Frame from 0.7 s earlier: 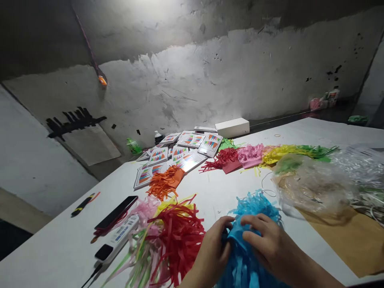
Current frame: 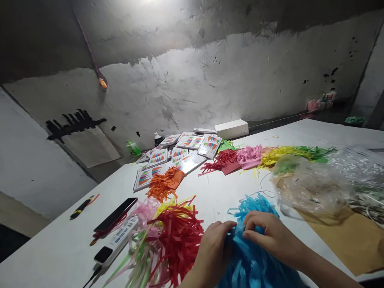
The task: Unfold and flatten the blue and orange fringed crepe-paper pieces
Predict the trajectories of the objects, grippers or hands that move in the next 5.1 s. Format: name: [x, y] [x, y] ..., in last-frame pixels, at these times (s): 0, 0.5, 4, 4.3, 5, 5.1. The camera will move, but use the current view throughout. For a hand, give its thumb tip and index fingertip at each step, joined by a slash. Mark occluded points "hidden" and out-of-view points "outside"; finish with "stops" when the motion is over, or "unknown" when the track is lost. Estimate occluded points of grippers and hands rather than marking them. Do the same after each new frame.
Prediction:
stack of blue fringed crepe paper: [252, 244] [253, 243] [202, 167] stops
blue fringed crepe-paper piece: hidden hidden [268, 250] [282, 236] [236, 249] [237, 248]
left hand: [224, 246]/[237, 227] [230, 238]/[244, 226] [242, 214]/[269, 250] [284, 270]/[291, 259] [209, 252]/[213, 224] [234, 276]/[237, 242]

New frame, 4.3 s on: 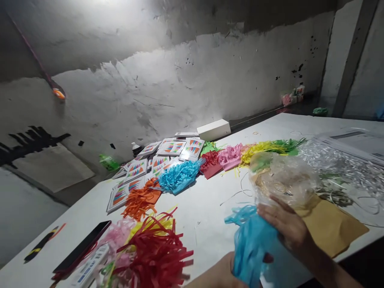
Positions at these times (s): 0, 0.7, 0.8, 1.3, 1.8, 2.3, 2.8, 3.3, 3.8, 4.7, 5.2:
blue fringed crepe-paper piece: [252, 244] [214, 263] [216, 262] [225, 255] [222, 259] [222, 265] [225, 265] [225, 256] stops
left hand: [254, 283]/[264, 266] [185, 274]/[190, 240] outside/[214, 255] outside/[234, 257] [221, 287]/[227, 282] outside [217, 286]/[228, 287] [210, 252]/[212, 260] [213, 251]/[213, 252] [212, 252]/[217, 251] [213, 253]/[219, 244]
right hand: [279, 220]/[263, 211] [244, 264]/[230, 258] [233, 274]/[226, 260] [265, 257]/[248, 238] [242, 277]/[236, 275] [245, 274]/outside [245, 266]/[239, 279] [234, 242]/[238, 250] [238, 235]/[225, 228] [235, 235]/[226, 237] [236, 236]/[234, 245]

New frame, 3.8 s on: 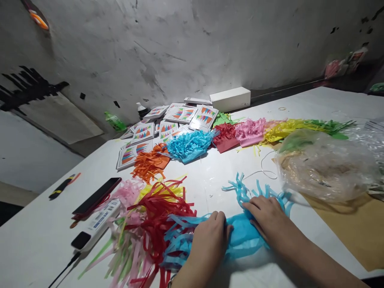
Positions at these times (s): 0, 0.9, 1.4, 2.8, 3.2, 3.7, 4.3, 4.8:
left hand: [225, 225]/[224, 225] [224, 227]/[231, 227] [226, 228]/[234, 221] [228, 228]/[234, 230] [227, 228]/[235, 227] [227, 226]/[235, 225] [227, 227]/[236, 219] [229, 224]/[240, 221]
right hand: [256, 216]/[241, 207] [254, 217]/[244, 217] [256, 219]/[252, 226] [251, 223]/[239, 213] [251, 222]/[246, 219] [254, 219]/[245, 219] [255, 219]/[252, 226] [256, 221]/[253, 228]

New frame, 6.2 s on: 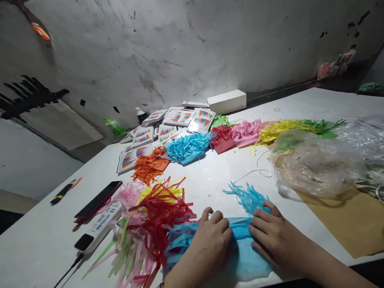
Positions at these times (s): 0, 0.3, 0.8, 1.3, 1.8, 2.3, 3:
left hand: [235, 242]/[230, 242] [234, 240]/[234, 238] [225, 234]/[229, 238] [225, 231]/[228, 232] [225, 231]/[234, 225] [227, 230]/[231, 232] [232, 227]/[234, 233]
right hand: [252, 240]/[253, 240] [249, 228]/[249, 237] [258, 225]/[254, 233] [247, 224]/[247, 231] [246, 222]/[247, 228] [246, 222]/[249, 230] [242, 230]/[247, 236]

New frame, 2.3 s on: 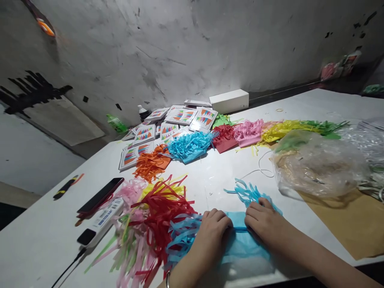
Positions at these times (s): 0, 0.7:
right hand: [248, 221]/[251, 229] [243, 228]/[248, 235]

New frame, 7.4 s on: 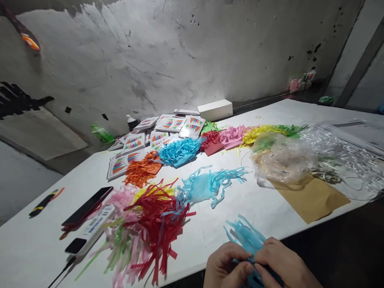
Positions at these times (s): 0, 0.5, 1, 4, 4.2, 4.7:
blue fringed crepe-paper piece: [249, 250] [245, 245] [193, 237] [159, 211] stops
blue fringed crepe-paper piece: [202, 186] [202, 186] [202, 186] [235, 235] [235, 236] [236, 238]
left hand: [248, 270]/[250, 261] [244, 265]/[244, 273] [151, 239]/[158, 242] [233, 245]/[237, 250] [225, 238]/[228, 246] [219, 239]/[227, 239]

